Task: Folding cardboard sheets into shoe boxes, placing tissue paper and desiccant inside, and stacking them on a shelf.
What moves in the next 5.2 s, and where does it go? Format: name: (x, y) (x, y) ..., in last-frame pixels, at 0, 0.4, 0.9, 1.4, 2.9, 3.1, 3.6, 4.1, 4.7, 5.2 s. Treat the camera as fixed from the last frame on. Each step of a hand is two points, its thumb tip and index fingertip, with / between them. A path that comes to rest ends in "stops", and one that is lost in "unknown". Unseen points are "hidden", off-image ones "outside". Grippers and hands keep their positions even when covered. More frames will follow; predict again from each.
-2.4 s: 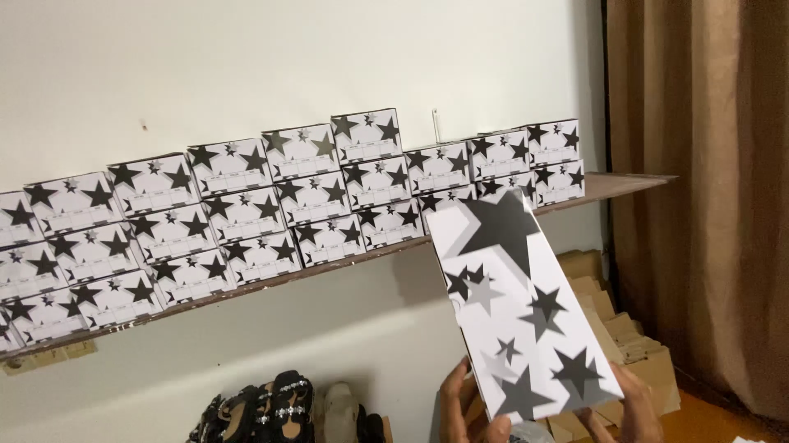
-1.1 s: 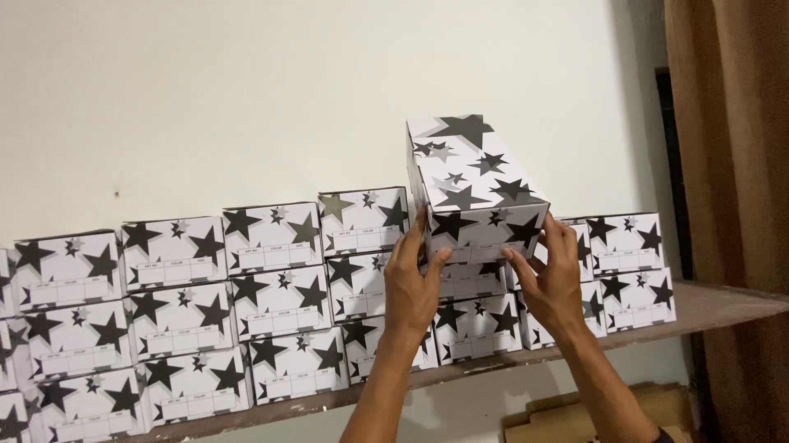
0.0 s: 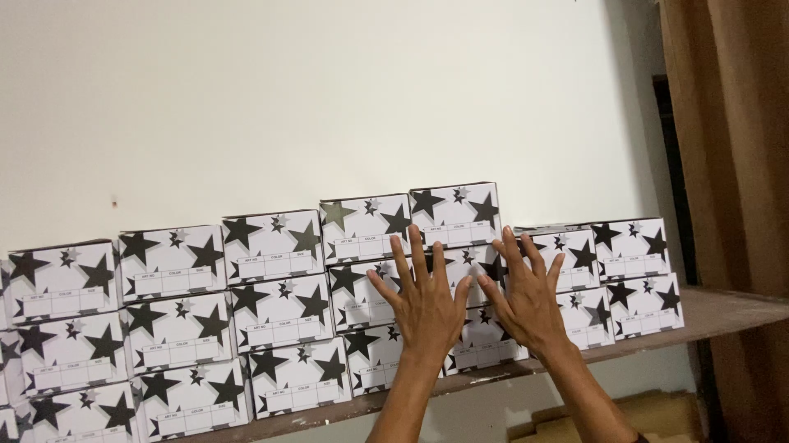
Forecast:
left hand: (471, 278)/(439, 246) (473, 347)/(425, 298) outside outside outside outside outside outside unknown
right hand: (481, 278)/(507, 229) (498, 330)/(529, 270) outside outside outside outside outside outside unknown

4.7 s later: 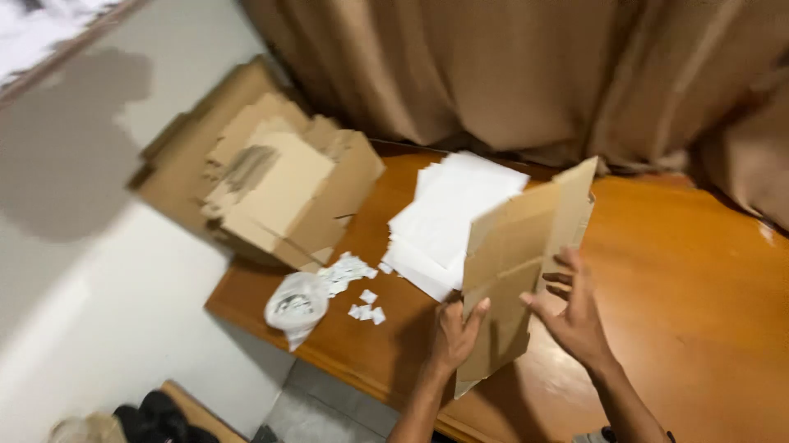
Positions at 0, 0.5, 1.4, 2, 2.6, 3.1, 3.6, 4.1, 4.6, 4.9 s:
brown cardboard shoe box: (518, 271) (552, 313) (649, 368) (633, 353) (569, 300) (568, 300) (566, 301) (569, 302) (569, 307) (568, 318)
left hand: (486, 300)/(484, 297) (542, 305)/(536, 330) (565, 317)/(563, 320) (542, 337)/(540, 310) (520, 326)/(514, 287) (542, 333)/(524, 291) (551, 332)/(532, 293) (558, 335)/(535, 294) (558, 340)/(537, 296) (552, 354)/(537, 305)
right hand: (527, 299)/(566, 246) (509, 379)/(584, 315) (723, 419)/(728, 410) (682, 376)/(688, 364) (590, 321)/(601, 310) (569, 321)/(594, 296) (554, 336)/(574, 302) (563, 368)/(578, 333) (568, 415)/(568, 402) (572, 400)/(570, 393)

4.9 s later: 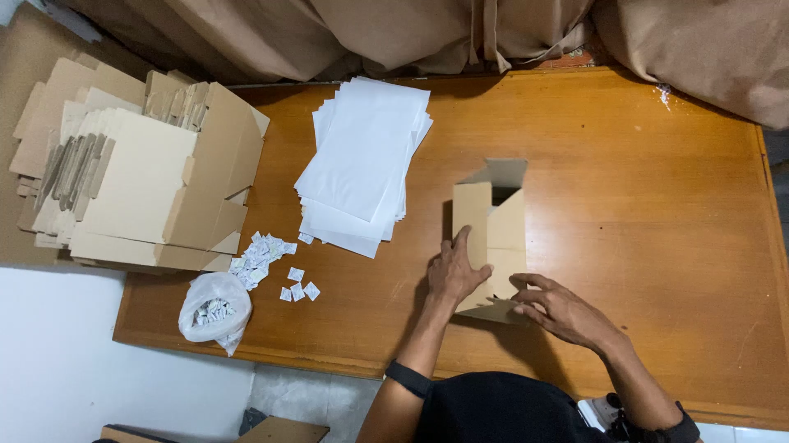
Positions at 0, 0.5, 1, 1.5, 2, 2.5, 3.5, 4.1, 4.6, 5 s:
brown cardboard shoe box: (489, 244) (494, 255) (494, 257) (492, 259) (491, 263) (494, 267) (497, 254) (485, 216) (488, 208) (502, 240)
left hand: (491, 271)/(465, 227) (495, 270)/(467, 227) (493, 273)/(465, 230) (496, 254)/(452, 217) (490, 240)/(456, 207) (491, 240)/(458, 210) (486, 209)/(456, 187) (443, 293)/(417, 252) (441, 290)/(416, 238) (443, 250)/(414, 228)
right hand: (516, 313)/(514, 304) (512, 296)/(517, 289) (513, 292)/(520, 290) (526, 234)/(534, 221) (506, 206)/(489, 192) (497, 239)/(490, 223) (549, 258)/(543, 263) (550, 269)/(559, 258) (545, 263)/(560, 246) (569, 247)/(595, 208)

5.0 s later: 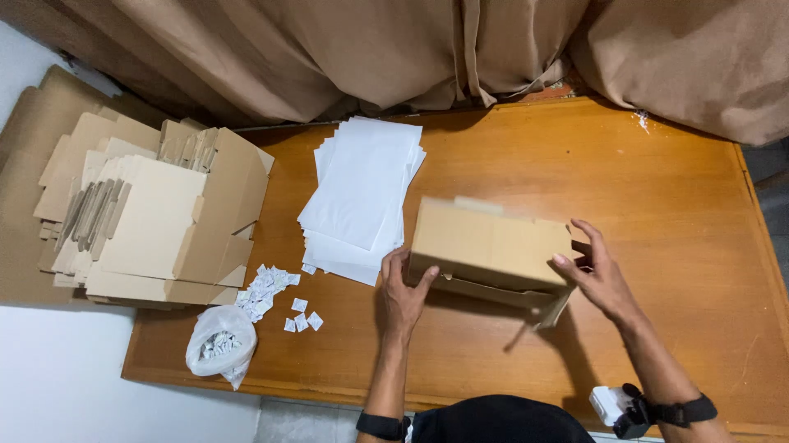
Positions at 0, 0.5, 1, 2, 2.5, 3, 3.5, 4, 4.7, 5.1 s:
brown cardboard shoe box: (491, 256) (498, 290) (489, 296) (494, 301) (492, 301) (497, 302) (497, 302) (499, 306) stops
left hand: (436, 267)/(408, 249) (455, 283)/(424, 248) (457, 293)/(427, 260) (458, 300)/(436, 265) (456, 306)/(462, 280) (457, 300)/(457, 282) (455, 300)/(457, 282) (459, 301)/(454, 271) (483, 332)/(479, 311) (483, 331)/(478, 311)
right hand: (554, 260)/(575, 223) (528, 292)/(553, 248) (514, 310)/(531, 259) (518, 303)/(541, 266) (521, 301)/(541, 264) (517, 304)/(537, 266) (518, 307)/(537, 268) (519, 306)/(538, 265) (520, 306)/(549, 269) (528, 300)/(540, 269)

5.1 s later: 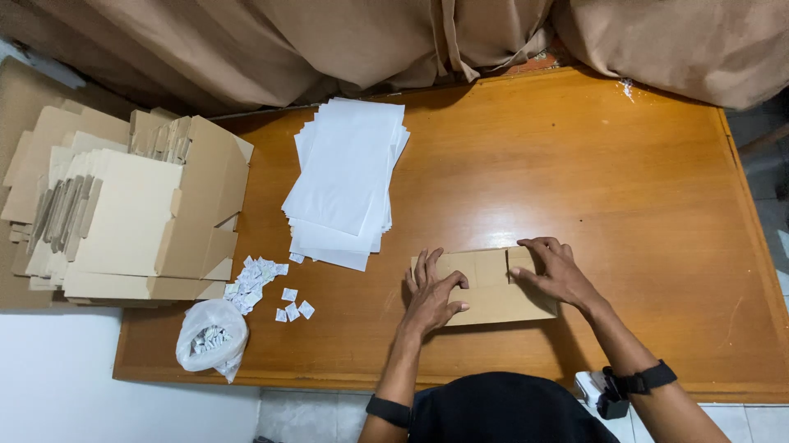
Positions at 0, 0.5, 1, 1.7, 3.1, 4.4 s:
brown cardboard shoe box: (487, 285) (491, 290) (482, 289) (472, 229) (463, 206) (463, 206)
left hand: (468, 311)/(462, 292) (464, 293)/(443, 253) (424, 264)/(408, 262) (428, 292)/(387, 249) (407, 285)/(375, 264) (305, 226)/(300, 214)
right hand: (512, 278)/(523, 246) (513, 278)/(529, 245) (513, 278)/(535, 250) (523, 294)/(549, 231) (515, 290)/(541, 244) (332, 233)/(337, 213)

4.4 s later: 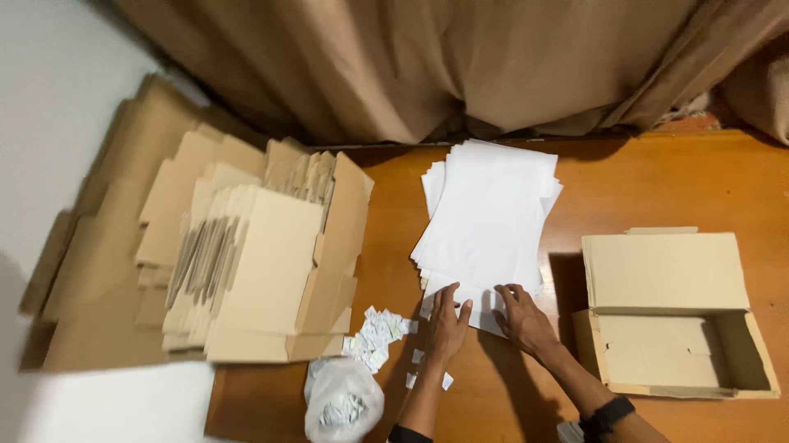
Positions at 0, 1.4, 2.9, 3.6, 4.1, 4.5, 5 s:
white tissue paper sheet: (487, 215) (480, 217) (676, 387) (662, 348) (675, 349) (657, 349) (631, 362)
left hand: (470, 302)/(456, 283) (463, 307)/(463, 281) (759, 418)/(746, 374) (612, 350)/(594, 330) (659, 369)/(657, 348) (633, 383)/(636, 348) (600, 374)/(617, 344)
right hand: (494, 310)/(498, 286) (498, 297)/(491, 283) (748, 386)/(692, 365) (771, 364)/(767, 359) (754, 375)/(733, 342) (723, 378)/(689, 341) (690, 380)/(671, 331)

